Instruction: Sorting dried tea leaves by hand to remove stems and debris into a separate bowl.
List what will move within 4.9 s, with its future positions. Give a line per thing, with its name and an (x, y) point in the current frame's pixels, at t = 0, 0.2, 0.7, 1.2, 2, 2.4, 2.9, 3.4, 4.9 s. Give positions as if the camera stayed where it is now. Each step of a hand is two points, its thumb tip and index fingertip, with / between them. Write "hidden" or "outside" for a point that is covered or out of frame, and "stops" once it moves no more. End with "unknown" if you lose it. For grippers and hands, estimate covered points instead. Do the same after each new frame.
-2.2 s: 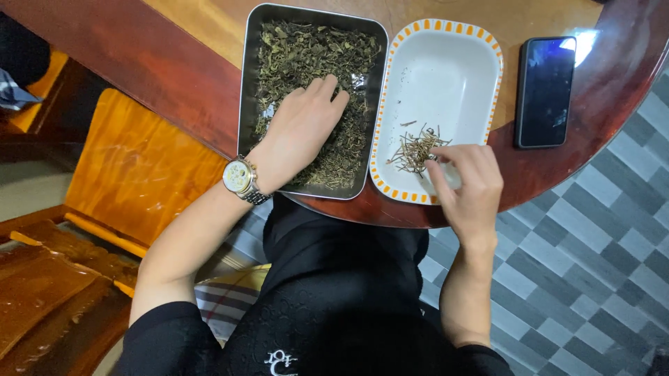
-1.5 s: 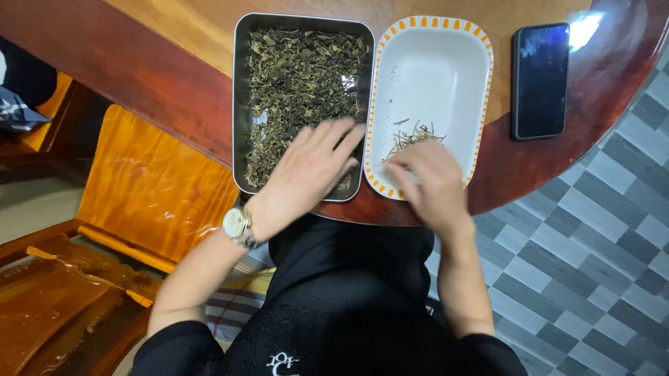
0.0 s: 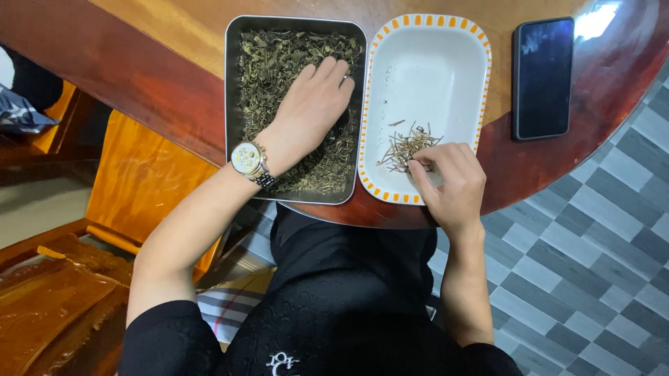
left hand: (315, 102)/(337, 95) (307, 103)/(336, 92) (334, 101)/(331, 100) (336, 108)/(339, 106) (324, 119)/(326, 122) (305, 169)/(303, 165) (332, 187)/(329, 170) (295, 160)/(278, 139) (284, 139)/(285, 130)
right hand: (416, 155)/(417, 163) (415, 156)/(416, 162) (414, 156)/(415, 163) (411, 158)/(415, 159) (405, 157)/(409, 154) (310, 170)/(314, 157) (350, 169)/(349, 167) (335, 106)/(338, 99) (292, 131)/(291, 128)

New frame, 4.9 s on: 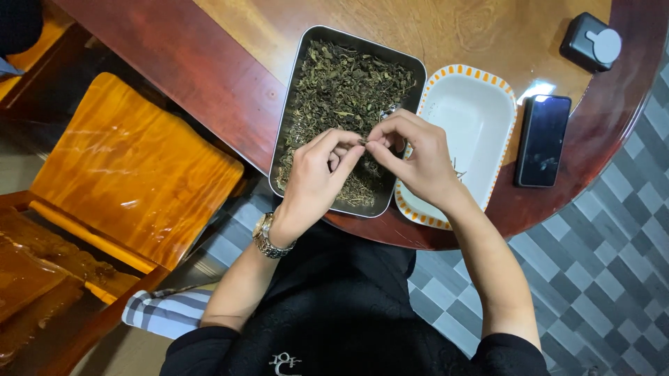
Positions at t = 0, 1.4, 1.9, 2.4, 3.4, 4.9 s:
small dried tea sprig: (364, 141) (369, 169) (370, 170) (365, 172) hidden hidden
left hand: (359, 149)/(361, 141) (365, 165)/(365, 167) (366, 169)/(366, 173) (363, 169)/(362, 173) (436, 194)/(437, 187) (387, 88)/(399, 73)
right hand: (368, 143)/(369, 140) (372, 169)/(372, 171) (372, 174)/(374, 175) (367, 178)/(369, 176) (455, 194)/(458, 195) (464, 200)/(464, 205)

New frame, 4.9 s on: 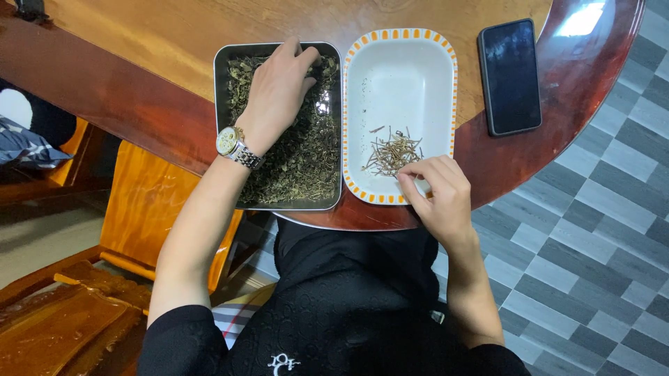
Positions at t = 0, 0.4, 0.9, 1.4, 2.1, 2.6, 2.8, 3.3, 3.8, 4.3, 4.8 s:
left hand: (308, 80)/(310, 63) (296, 77)/(301, 76) (301, 80)/(295, 76) (311, 151)/(312, 149) (306, 83)/(298, 87) (304, 78)/(302, 78) (300, 77)/(302, 78) (304, 84)/(304, 76) (309, 93)/(310, 73) (274, 148)/(272, 143) (306, 207)/(300, 203)
right hand: (402, 170)/(403, 175) (401, 170)/(402, 175) (396, 171)/(397, 175) (339, 159)/(339, 146) (386, 163)/(390, 170) (389, 165)/(394, 169) (388, 165)/(393, 169) (381, 170)/(385, 171) (374, 193)/(380, 192) (365, 201)/(369, 198) (309, 194)/(312, 189)

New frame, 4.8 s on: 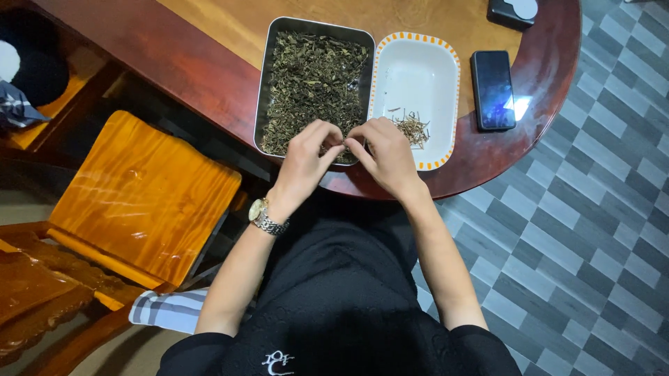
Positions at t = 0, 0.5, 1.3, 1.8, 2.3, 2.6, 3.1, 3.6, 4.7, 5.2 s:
thin dried tea stem: (344, 142) (420, 123) hidden hidden hidden hidden hidden hidden hidden hidden
left hand: (344, 149)/(343, 140) (315, 131)/(316, 134) (259, 125)/(254, 124) (257, 104)/(272, 106) (273, 100)/(276, 97) (272, 101)/(276, 98) (271, 100)/(279, 90) (296, 86)/(295, 75) (306, 141)/(292, 124) (272, 144)/(272, 112)
right hand: (347, 140)/(349, 136) (423, 123)/(425, 119) (335, 84)/(341, 86) (356, 100)/(362, 104) (407, 131)/(411, 132) (402, 131)/(406, 133) (397, 135)/(402, 136) (386, 138)/(392, 137) (381, 125)/(385, 123) (403, 137)/(406, 133)

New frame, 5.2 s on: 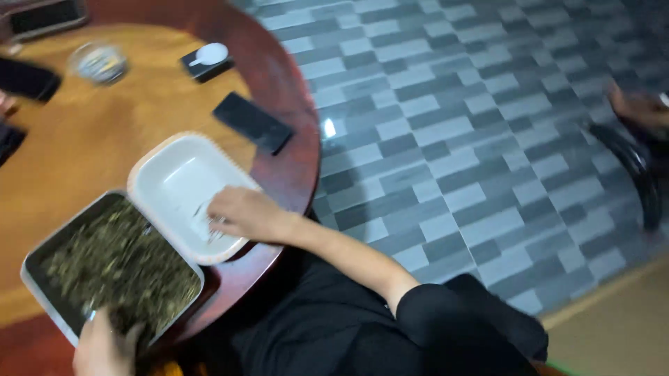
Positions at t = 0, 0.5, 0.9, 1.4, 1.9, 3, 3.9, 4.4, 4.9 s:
left hand: (144, 327)/(116, 307) (142, 307)/(99, 288) (130, 312)/(81, 295) (125, 304)/(81, 286) (110, 301)/(107, 286) (121, 297)/(99, 285) (112, 292)/(106, 286) (112, 293)/(103, 286) (98, 295)/(94, 294)
right hand: (209, 228)/(212, 219) (167, 296)/(146, 264) (173, 279)/(131, 263) (150, 292)/(119, 275) (142, 295)/(132, 275) (128, 278)/(119, 274) (135, 286)/(121, 278) (128, 287)/(116, 282) (148, 268)/(124, 267)

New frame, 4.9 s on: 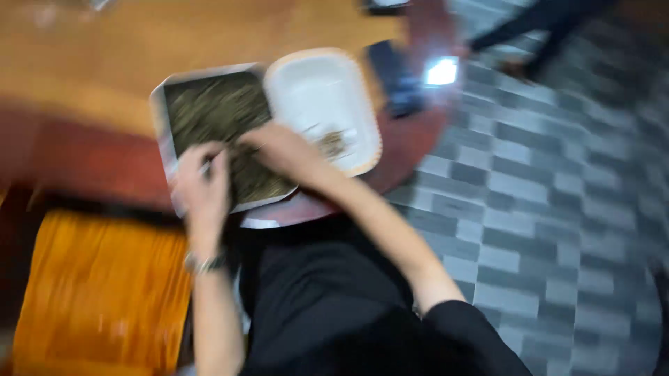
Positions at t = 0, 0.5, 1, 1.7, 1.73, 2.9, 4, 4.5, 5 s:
left hand: (223, 153)/(222, 150) (202, 159)/(206, 150) (200, 159)/(205, 160) (239, 185)/(227, 192) (239, 185)/(227, 192) (260, 173)/(257, 171) (212, 148)/(211, 149) (182, 172)/(175, 170) (200, 150)/(204, 150)
right hand: (254, 154)/(239, 141) (254, 143)/(250, 138) (240, 148)/(239, 140) (245, 140)/(247, 140) (247, 140)/(249, 142) (305, 144)/(308, 143) (259, 168)/(266, 163) (242, 164)/(248, 165) (255, 163)/(261, 163)

